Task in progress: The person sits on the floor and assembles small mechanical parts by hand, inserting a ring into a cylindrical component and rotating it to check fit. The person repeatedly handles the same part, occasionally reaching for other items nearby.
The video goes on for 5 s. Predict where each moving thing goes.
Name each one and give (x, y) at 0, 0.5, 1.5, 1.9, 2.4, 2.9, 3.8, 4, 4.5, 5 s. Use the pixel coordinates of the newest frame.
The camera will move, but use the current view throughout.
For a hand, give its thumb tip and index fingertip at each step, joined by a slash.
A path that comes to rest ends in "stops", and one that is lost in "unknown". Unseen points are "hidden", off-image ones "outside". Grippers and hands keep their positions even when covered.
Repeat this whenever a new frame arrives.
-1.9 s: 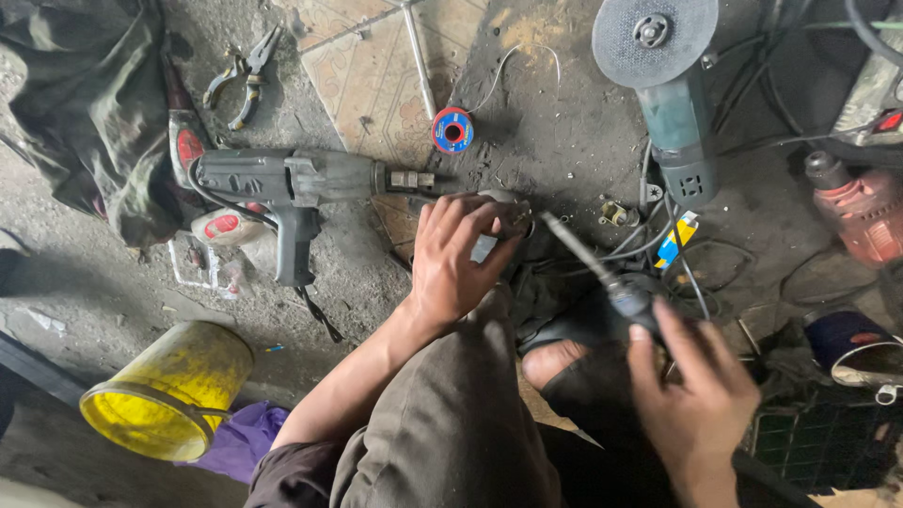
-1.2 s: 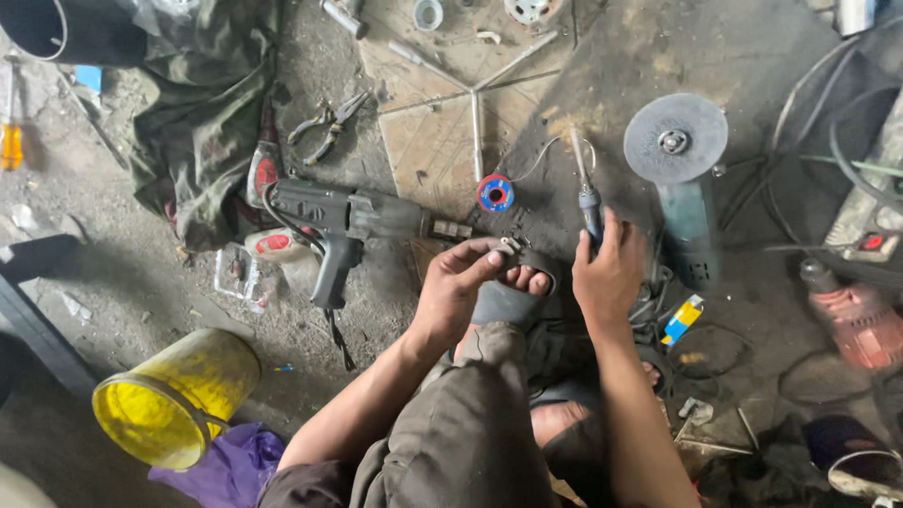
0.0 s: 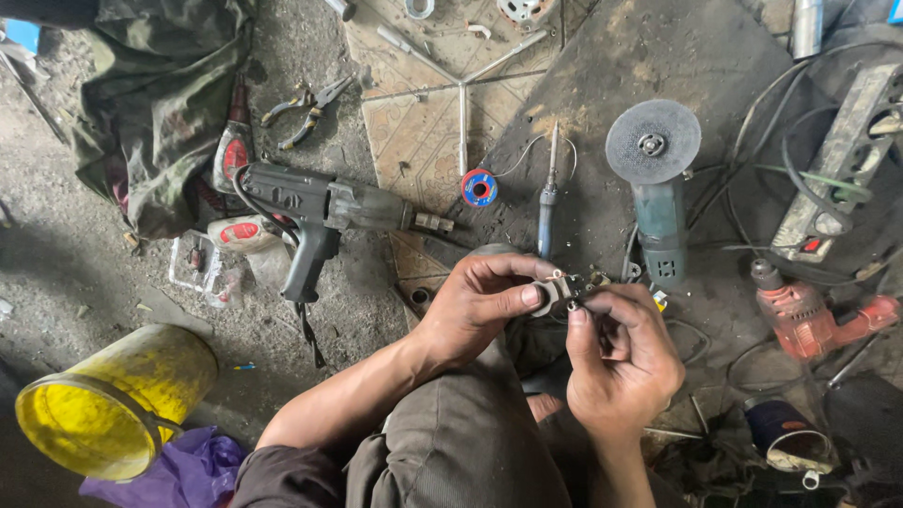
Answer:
small gray metal bracket assembly: (559, 292) (547, 280) (564, 308) (562, 309) (578, 310) (661, 442) outside outside outside outside
left hand: (533, 297)/(551, 276) (533, 292)/(543, 266) (565, 341)/(564, 294) (565, 337)/(565, 290) (571, 334)/(560, 290) (644, 438)/(672, 404) outside outside outside outside
right hand: (577, 309)/(589, 299) (677, 320)/(717, 327) (605, 334)/(592, 310) (602, 338)/(601, 312) (743, 369)/(767, 358) outside outside outside outside outside

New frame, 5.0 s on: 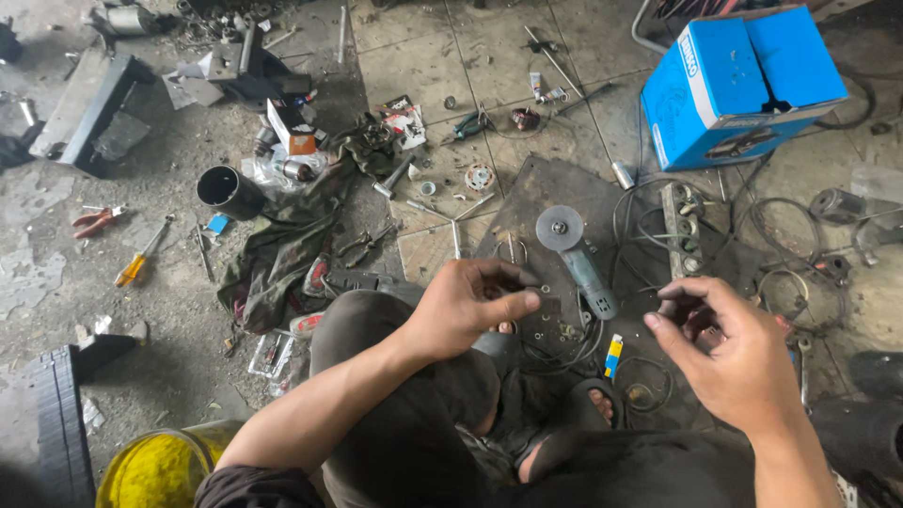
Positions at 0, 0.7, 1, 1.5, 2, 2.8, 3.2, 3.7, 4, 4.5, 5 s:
small gray metal bracket assembly: (504, 289) (577, 302) (528, 263) (447, 200) (439, 202) (503, 248) (520, 278) (519, 279) (506, 260) (516, 267) (504, 258)
brass-colored cylindrical component: (569, 332) (569, 332) (569, 332) (564, 321) (560, 310) (553, 265) (548, 295) (547, 295) (550, 289) (545, 285) (539, 287)
left hand: (531, 306)/(527, 294) (557, 339)/(572, 307) (507, 285)/(476, 248) (440, 215)/(419, 189) (426, 212)/(424, 193) (507, 281)/(481, 239) (530, 312)/(499, 266) (511, 299)/(491, 264) (498, 279)/(476, 232) (511, 289)/(515, 239) (497, 278)/(498, 245)
right hand: (645, 322)/(657, 294) (592, 339)/(584, 318) (697, 324)/(683, 315) (571, 336)/(578, 324) (558, 317)/(571, 306) (537, 280)/(563, 254) (521, 310)/(542, 272) (525, 308)/(554, 276) (530, 304)/(550, 274) (526, 300)/(542, 269) (525, 302)/(540, 275)

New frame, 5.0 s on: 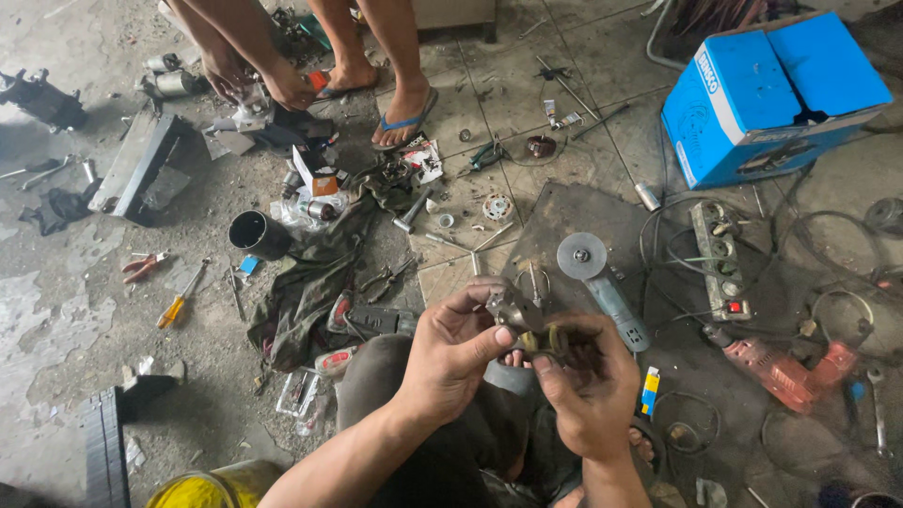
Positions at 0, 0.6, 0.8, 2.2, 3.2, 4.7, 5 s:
small gray metal bracket assembly: (514, 312) (518, 306) (516, 301) (526, 309) (527, 306) (523, 311) (536, 324)
brass-colored cylindrical component: (555, 341) (555, 328) (547, 324) (552, 324) (544, 327) (543, 327) (556, 332)
left hand: (506, 334)/(508, 297) (509, 324)/(510, 288) (507, 321)/(512, 290) (522, 335)/(496, 279) (525, 329)/(500, 284) (524, 325)/(518, 285) (530, 358)/(497, 272)
right hand: (540, 357)/(555, 328) (588, 326)/(551, 306) (582, 326)/(552, 303) (546, 343)/(559, 315) (545, 331)/(553, 321) (532, 343)/(553, 310) (544, 354)/(561, 310)

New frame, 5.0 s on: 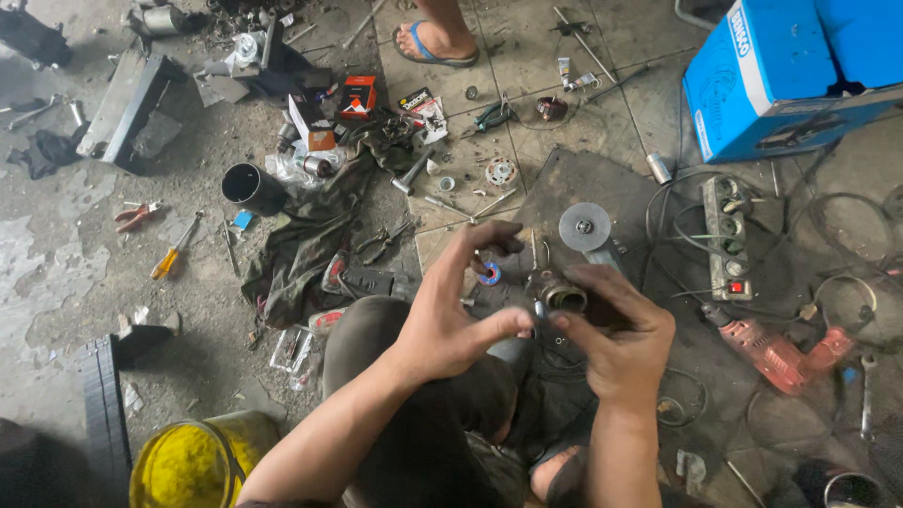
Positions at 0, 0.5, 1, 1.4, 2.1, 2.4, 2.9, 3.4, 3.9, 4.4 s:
small gray metal bracket assembly: (545, 288) (533, 325) (539, 335) (537, 332) (530, 302) (528, 298) (528, 299) (541, 338) (531, 325) (545, 316)
brass-colored cylindrical component: (566, 298) (555, 328) (557, 340) (553, 337) (554, 301) (548, 295) (549, 299) (558, 338) (551, 324) (572, 324)
left hand: (537, 323)/(508, 230) (526, 345)/(537, 301) (534, 356)/(538, 314) (534, 356)/(540, 314) (532, 332)/(543, 284) (529, 317)/(530, 283) (531, 329)/(531, 284) (532, 367)/(538, 314) (530, 351)/(529, 301) (531, 309)/(532, 281)
right hand: (550, 319)/(572, 274) (547, 356)/(564, 301) (560, 363)/(574, 318) (550, 358)/(567, 314) (556, 323)/(572, 288) (553, 316)/(565, 285) (552, 319)/(566, 292) (555, 349)/(581, 324) (558, 331)/(573, 311) (543, 337)/(565, 289)

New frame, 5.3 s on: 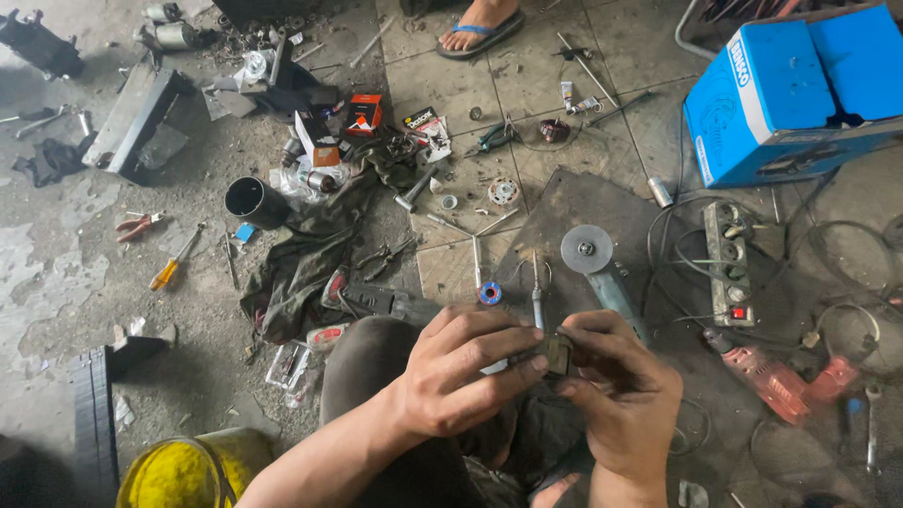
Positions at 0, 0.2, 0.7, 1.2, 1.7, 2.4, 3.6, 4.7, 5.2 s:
small gray metal bracket assembly: (553, 354) (550, 364) (553, 366) (541, 360) (538, 338) (522, 355) (529, 347) (529, 365) (529, 372)
brass-colored cylindrical component: (573, 357) (572, 367) (573, 377) (565, 376) (561, 347) (549, 368) (554, 357) (552, 371) (550, 378)
left hand: (524, 389)/(540, 361) (527, 389)/(541, 370) (529, 390)/(534, 377) (525, 396)/(530, 388) (489, 359)/(492, 272) (520, 384)/(518, 331) (523, 375)/(529, 322) (526, 392)/(526, 344) (523, 401)/(525, 349)
right hand: (558, 388)/(574, 334) (552, 394)/(572, 344) (547, 405)/(574, 346) (539, 406)/(569, 355) (543, 374)/(579, 356) (539, 388)/(564, 376) (544, 381)/(569, 346) (541, 391)/(575, 365) (537, 398)/(570, 374)

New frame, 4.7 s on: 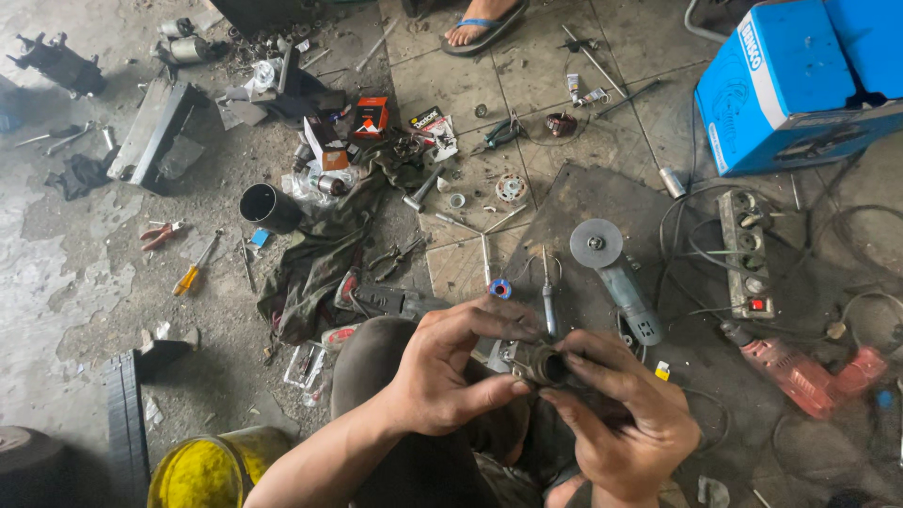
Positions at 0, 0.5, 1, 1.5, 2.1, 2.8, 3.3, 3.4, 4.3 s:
small gray metal bracket assembly: (528, 361) (527, 369) (527, 358) (536, 349) (539, 344) (542, 360) stops
brass-colored cylindrical component: (550, 367) (548, 374) (546, 362) (554, 346) (555, 344) (558, 363) (560, 366) (558, 366) (550, 365)
left hand: (524, 388)/(522, 340) (521, 398)/(522, 345) (523, 385)/(521, 335) (534, 374)/(532, 329) (541, 373)/(545, 325) (549, 387)/(539, 337) (546, 383)/(546, 344) (544, 382)/(544, 343) (540, 375)/(541, 339)
right hand: (541, 388)/(574, 361) (537, 394)/(568, 370) (546, 396)/(563, 353) (568, 376)/(571, 350) (574, 356)/(578, 345) (575, 387)/(581, 343) (562, 383)/(578, 352) (562, 381)/(577, 351) (561, 380)/(569, 336)

